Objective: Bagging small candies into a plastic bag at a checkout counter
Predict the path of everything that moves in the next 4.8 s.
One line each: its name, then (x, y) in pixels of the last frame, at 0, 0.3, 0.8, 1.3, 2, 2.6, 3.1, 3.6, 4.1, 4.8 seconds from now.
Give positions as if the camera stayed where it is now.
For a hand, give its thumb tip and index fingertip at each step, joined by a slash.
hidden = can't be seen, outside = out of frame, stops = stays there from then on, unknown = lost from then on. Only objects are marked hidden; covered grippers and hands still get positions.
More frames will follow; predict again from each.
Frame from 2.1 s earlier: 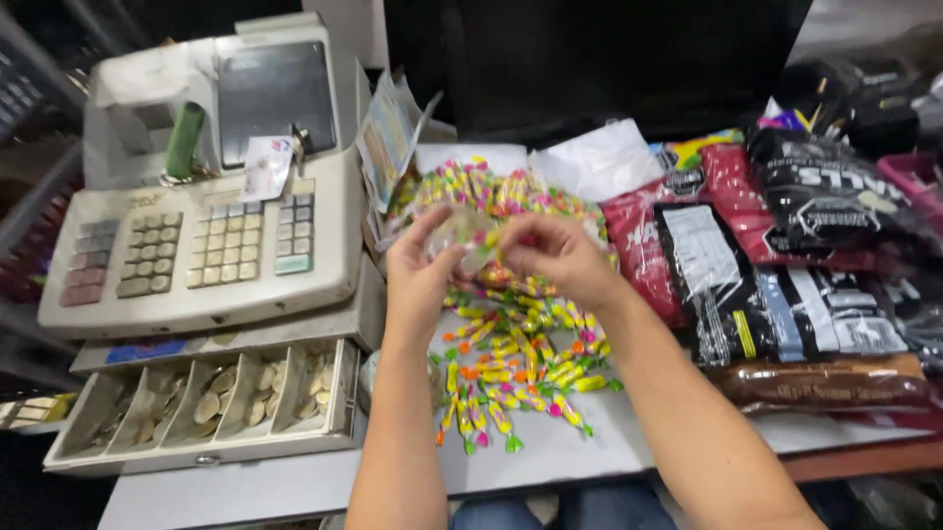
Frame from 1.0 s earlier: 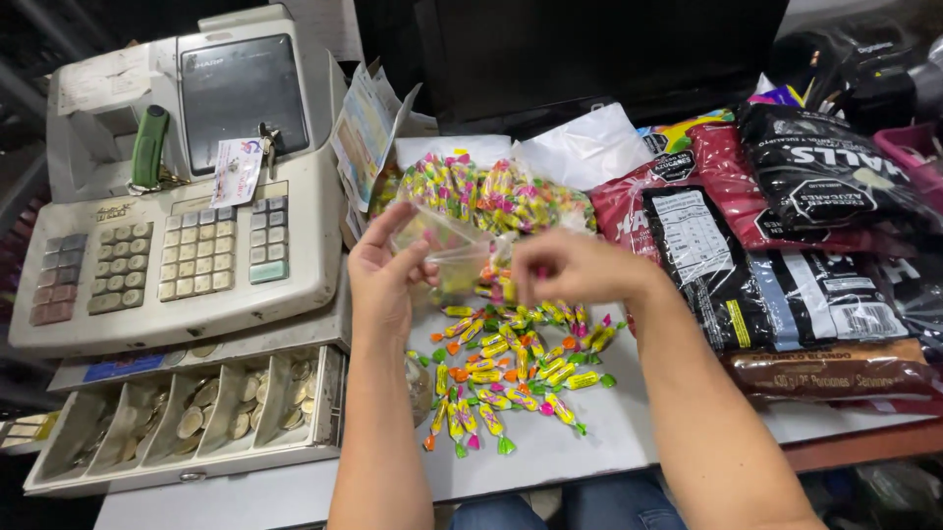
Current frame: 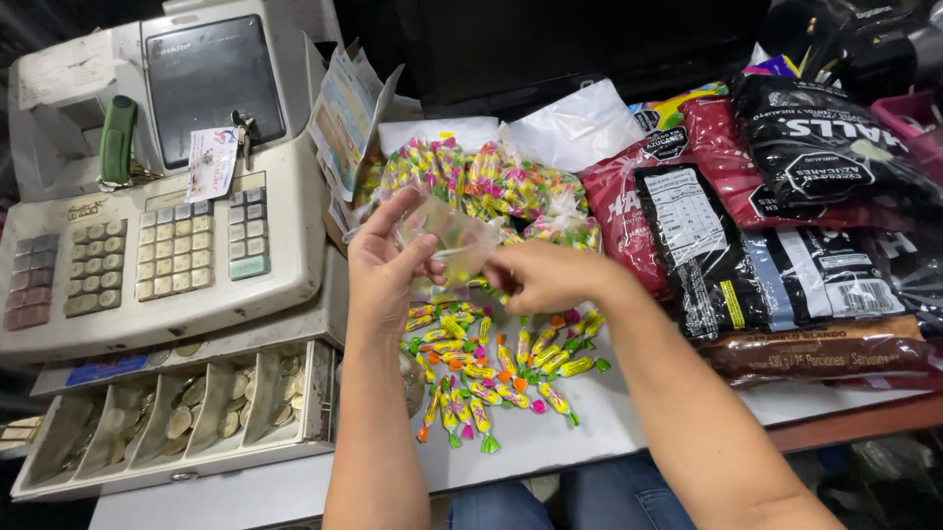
small clear plastic bag: (449, 244) (477, 256) (453, 243) (464, 246) (437, 236) (457, 240) (477, 267) (466, 230) (481, 241) (486, 244)
left hand: (432, 237)/(413, 192) (470, 258)/(457, 202) (440, 240)/(417, 188) (438, 240)/(414, 187) (413, 238)/(379, 173) (441, 241)/(408, 177) (483, 255)/(461, 195) (456, 241)/(421, 177) (473, 251)/(447, 184) (477, 258)/(454, 192)
right hand: (512, 303)/(499, 290) (484, 236)/(507, 226) (507, 295)/(520, 283) (509, 260)/(517, 245) (485, 246)/(476, 234) (506, 306)/(496, 301) (480, 221)/(493, 220) (501, 219)/(483, 194) (554, 302)/(542, 283) (537, 203)/(538, 185)

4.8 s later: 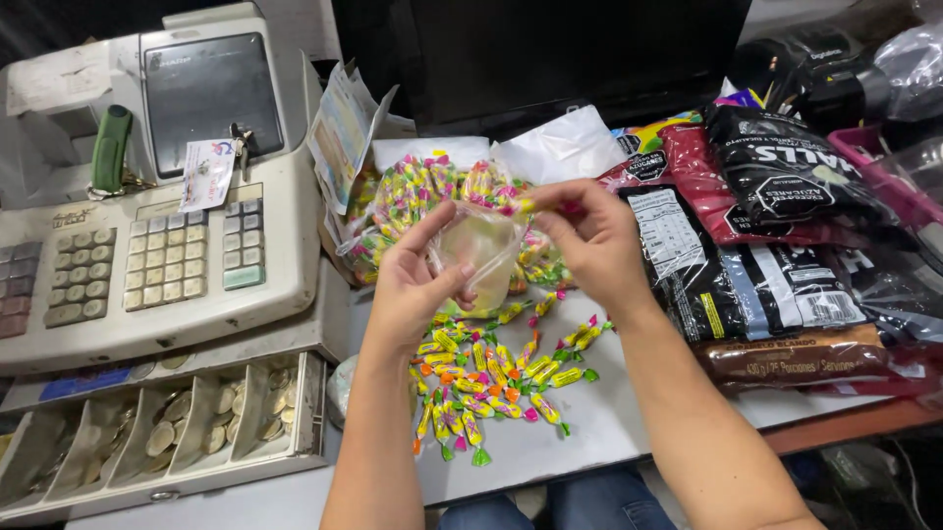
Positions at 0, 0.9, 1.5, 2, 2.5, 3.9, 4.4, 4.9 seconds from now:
small clear plastic bag: (480, 256) (465, 260) (461, 256) (459, 251) (466, 260) stops
yellow wrapped candy: (588, 337) (514, 288) (451, 246) hidden hidden hidden hidden hidden
yellow wrapped candy: hidden hidden (538, 306) (506, 268) (472, 228) hidden hidden hidden
left hand: (472, 269)/(450, 206) (460, 262)/(438, 206) (460, 263)/(437, 202) (450, 259)/(425, 202) (472, 269)/(454, 205) (453, 261)/(426, 202) (456, 261)/(428, 201) (470, 271)/(445, 205)
right hand: (531, 217)/(532, 200) (561, 342)/(556, 330) (477, 232)/(479, 208) (547, 323)/(532, 307) (476, 232)/(498, 223) (508, 282)/(514, 267) (513, 305)/(525, 288) (494, 268)/(507, 256)

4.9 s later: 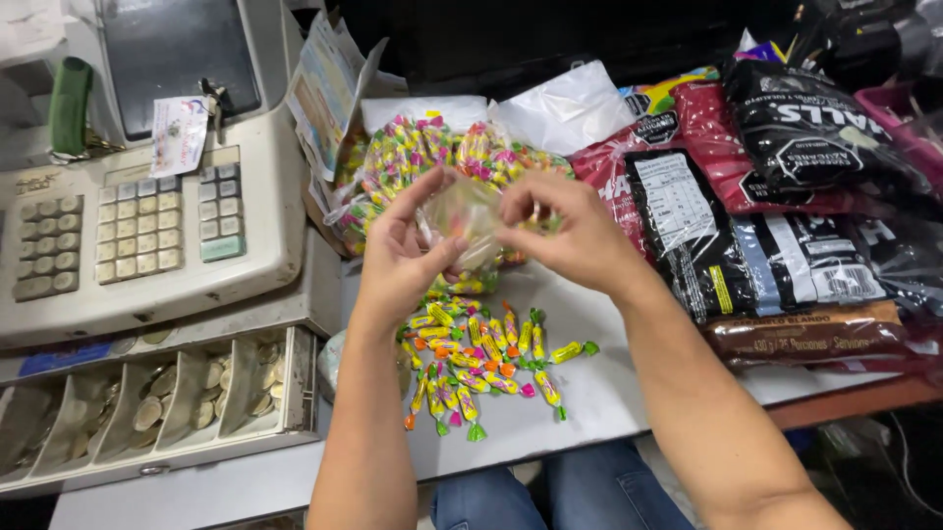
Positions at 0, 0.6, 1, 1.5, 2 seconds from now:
small clear plastic bag: (464, 228) (488, 230) (470, 228) (473, 231) (462, 242)
yellow candy with green ends: (566, 352) (560, 304) (486, 229) hidden hidden
left hand: (467, 240)/(440, 169) (480, 237)/(462, 168) (472, 239)/(449, 168) (468, 241)/(444, 170) (472, 245)/(455, 172)
right hand: (493, 237)/(507, 225) (569, 318)/(562, 312) (489, 235)/(479, 205) (560, 324)/(559, 318) (477, 231)/(479, 217)

